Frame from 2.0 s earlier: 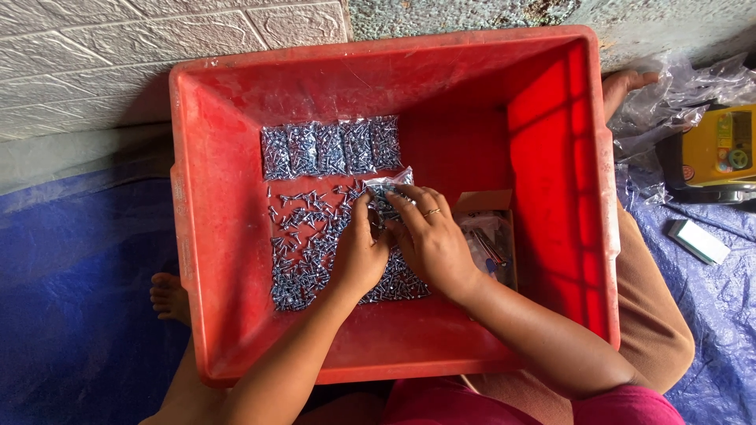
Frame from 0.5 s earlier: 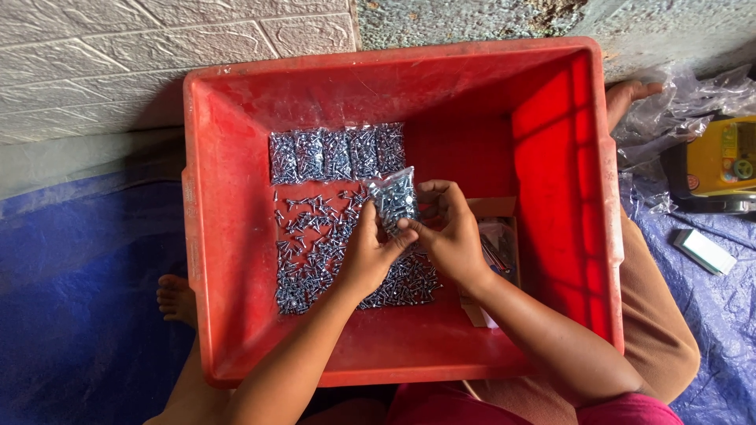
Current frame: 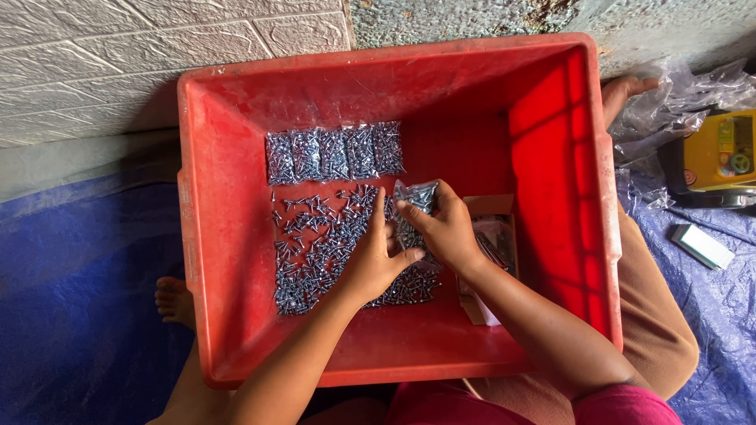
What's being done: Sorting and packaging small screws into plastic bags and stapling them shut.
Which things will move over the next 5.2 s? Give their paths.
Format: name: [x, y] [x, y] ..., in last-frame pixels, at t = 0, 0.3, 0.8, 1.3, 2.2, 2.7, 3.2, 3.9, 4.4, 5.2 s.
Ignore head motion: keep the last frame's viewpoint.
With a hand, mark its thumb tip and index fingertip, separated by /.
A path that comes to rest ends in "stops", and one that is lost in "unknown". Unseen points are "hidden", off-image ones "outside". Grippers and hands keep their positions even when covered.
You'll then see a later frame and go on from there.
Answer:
small clear plastic bag of screws: [412, 215] [412, 219] [406, 206] [399, 201] [404, 213] [383, 195] [392, 210] [411, 210] [410, 213] [397, 218]
left hand: [418, 252]/[376, 192] [419, 245]/[400, 212] [404, 223]/[401, 209] [403, 227]/[391, 201] [408, 244]/[392, 207] [391, 225]/[376, 190] [398, 235]/[378, 197] [394, 240]/[392, 190] [412, 246]/[398, 207] [407, 247]/[397, 219]
right hand: [398, 205]/[413, 193] [398, 217]/[423, 184] [409, 208]/[427, 168] [407, 218]/[426, 161] [399, 228]/[418, 170] [385, 286]/[371, 213] [395, 243]/[384, 189] [413, 204]/[412, 174] [411, 209]/[409, 181] [398, 230]/[393, 184]

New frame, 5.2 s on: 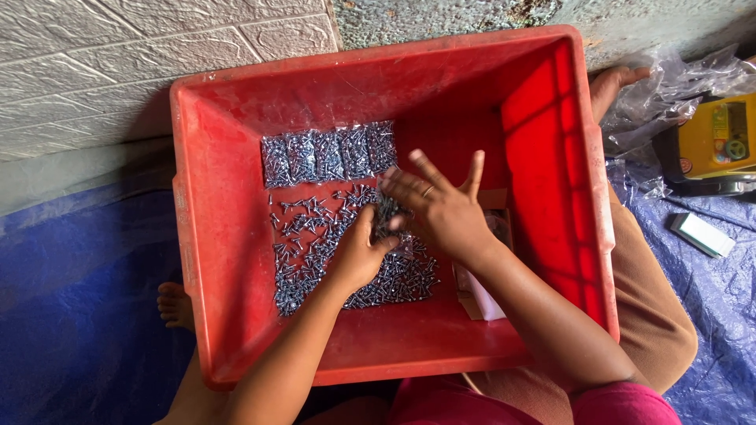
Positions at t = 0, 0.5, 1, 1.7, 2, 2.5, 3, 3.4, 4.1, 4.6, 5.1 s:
small clear plastic bag of screws: [390, 216] [405, 225] [401, 222] [379, 206] [380, 200] [382, 202] [382, 199] [391, 208] [373, 214] [394, 209] [391, 200]
left hand: [401, 244]/[390, 217] [421, 248]/[401, 219] [418, 246]/[396, 222] [390, 228]/[381, 210] [382, 227]/[378, 211] [388, 224]/[387, 212] [400, 226]/[393, 206] [388, 201]/[386, 185] [341, 201]/[358, 213] [411, 228]/[397, 193] [382, 228]/[380, 189]
right hand: [390, 227]/[384, 182] [400, 220]/[413, 181] [390, 224]/[398, 178] [376, 260]/[367, 197] [388, 280]/[367, 215] [391, 253]/[380, 191] [374, 242]/[380, 193] [395, 210]/[392, 180] [378, 256]/[366, 212] [396, 211]/[401, 186] [389, 216]/[395, 174]

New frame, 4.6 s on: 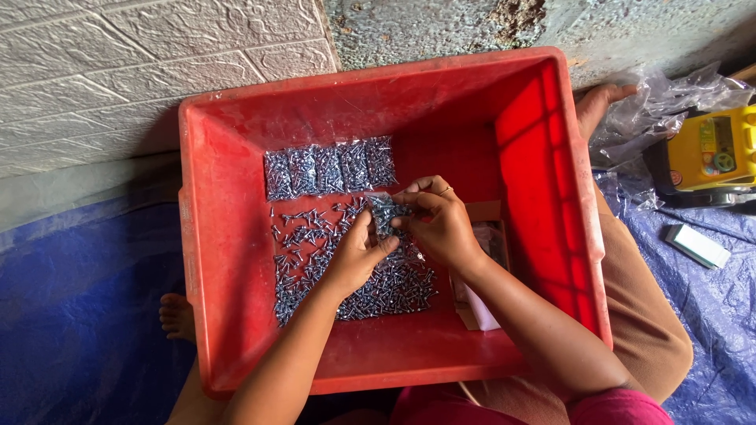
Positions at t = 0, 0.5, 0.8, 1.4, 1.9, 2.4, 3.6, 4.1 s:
left hand: [404, 238]/[391, 204] [378, 238]/[375, 201] [397, 243]/[381, 191] [396, 253]/[387, 192] [402, 261]/[392, 193] [404, 264]/[388, 200] [392, 243]/[373, 189] [391, 241]/[381, 191]
right hand: [390, 222]/[395, 197] [384, 226]/[390, 187] [396, 213]/[393, 190] [388, 221]/[398, 180] [397, 208]/[404, 188] [404, 199]/[408, 165] [382, 230]/[395, 206] [391, 236]/[401, 180]

